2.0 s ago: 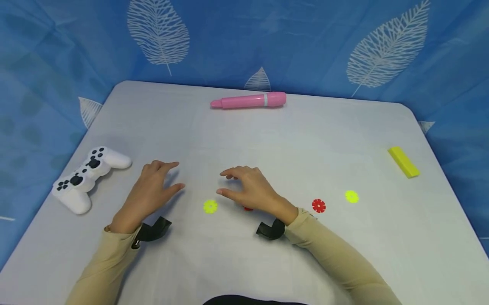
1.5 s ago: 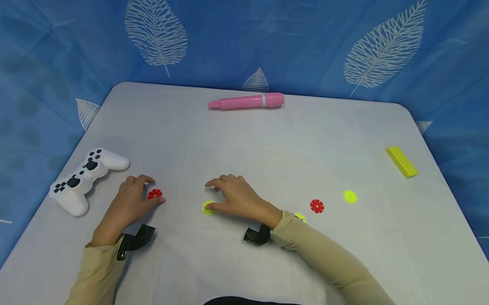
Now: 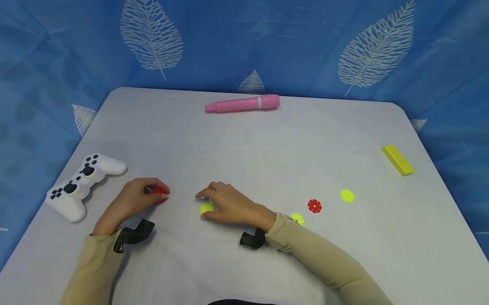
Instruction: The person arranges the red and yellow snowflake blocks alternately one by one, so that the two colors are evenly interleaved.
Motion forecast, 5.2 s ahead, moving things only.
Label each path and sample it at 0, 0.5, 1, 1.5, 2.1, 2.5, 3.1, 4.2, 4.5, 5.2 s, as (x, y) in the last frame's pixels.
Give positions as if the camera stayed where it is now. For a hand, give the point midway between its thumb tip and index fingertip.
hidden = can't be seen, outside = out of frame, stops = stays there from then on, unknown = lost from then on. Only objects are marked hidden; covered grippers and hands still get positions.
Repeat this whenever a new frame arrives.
red snowflake block: (160, 192) (192, 168) (213, 150) stops
left hand: (167, 194) (197, 168) (217, 150) (217, 149) (217, 156) (217, 158) (217, 154) (218, 151) stops

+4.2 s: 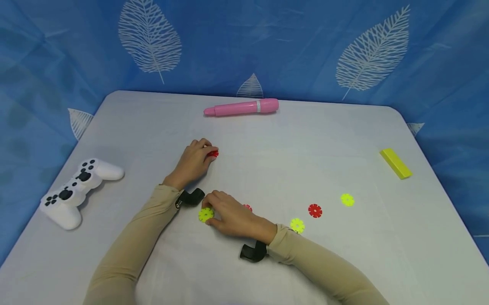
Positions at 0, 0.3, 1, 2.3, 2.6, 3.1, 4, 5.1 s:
yellow snowflake block: (206, 215) (204, 217) (203, 219) (228, 158) (226, 151) stops
left hand: (217, 153) (217, 154) (217, 153) (217, 153) (217, 153) (217, 153) (219, 152) (228, 152)
right hand: (206, 216) (203, 218) (203, 222) (231, 155) (227, 148) (224, 148) (223, 150) (238, 197)

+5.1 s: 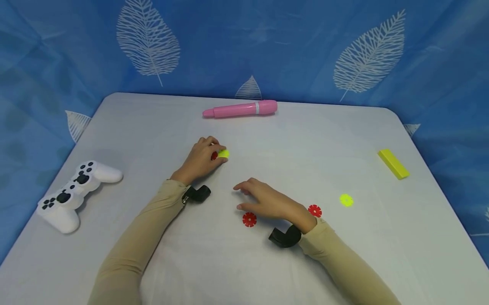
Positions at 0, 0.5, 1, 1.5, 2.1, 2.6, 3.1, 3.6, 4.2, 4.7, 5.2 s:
red snowflake block: (249, 219) (249, 219) (249, 219) (250, 222) (247, 223) (247, 224) (249, 225) (250, 224) (252, 219) (255, 179) (246, 156)
right hand: (237, 200) (250, 212) (250, 222) (250, 224) (246, 226) (244, 228) (243, 231) (244, 229) (245, 224) (254, 180) (246, 156)

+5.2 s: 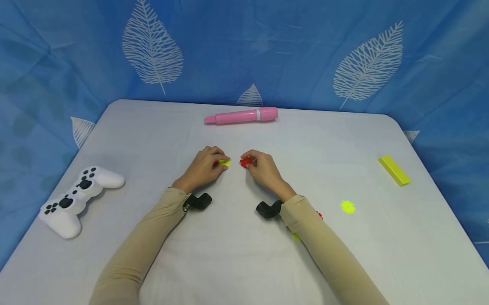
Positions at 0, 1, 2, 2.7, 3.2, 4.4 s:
left hand: (229, 164) (229, 164) (233, 164) (242, 163) stops
right hand: (247, 162) (235, 158) (243, 162) (272, 191) (288, 217) (295, 236)

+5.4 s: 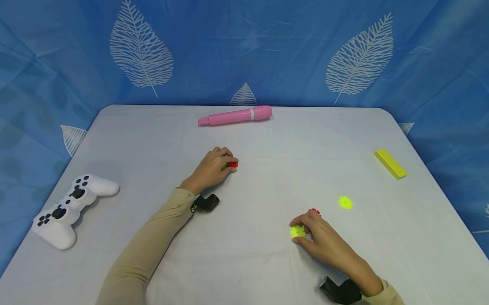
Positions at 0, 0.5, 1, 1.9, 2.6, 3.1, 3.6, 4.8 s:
yellow snowflake block: (297, 232) (299, 235) (296, 229) (266, 190) (244, 159) (244, 159) (242, 162) (246, 166)
left hand: (238, 166) (238, 165) (238, 166) (239, 165) (238, 165) (238, 165) (240, 164) (251, 167)
right hand: (294, 236) (294, 240) (292, 234) (267, 189) (245, 155) (243, 158) (247, 156) (279, 174)

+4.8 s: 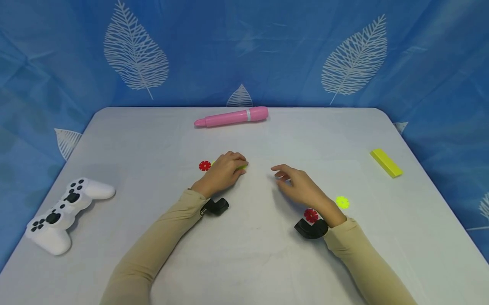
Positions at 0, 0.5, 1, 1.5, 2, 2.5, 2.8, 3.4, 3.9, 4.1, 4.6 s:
red snowflake block: (311, 215) (311, 215) (311, 215) (311, 216) (311, 216) (313, 217) (312, 216) (312, 222) (311, 223) (309, 225) (297, 226)
right hand: (276, 175) (300, 202) (315, 217) (313, 218) (314, 219) (316, 219) (313, 219) (308, 224) (308, 224) (306, 225) (296, 225)

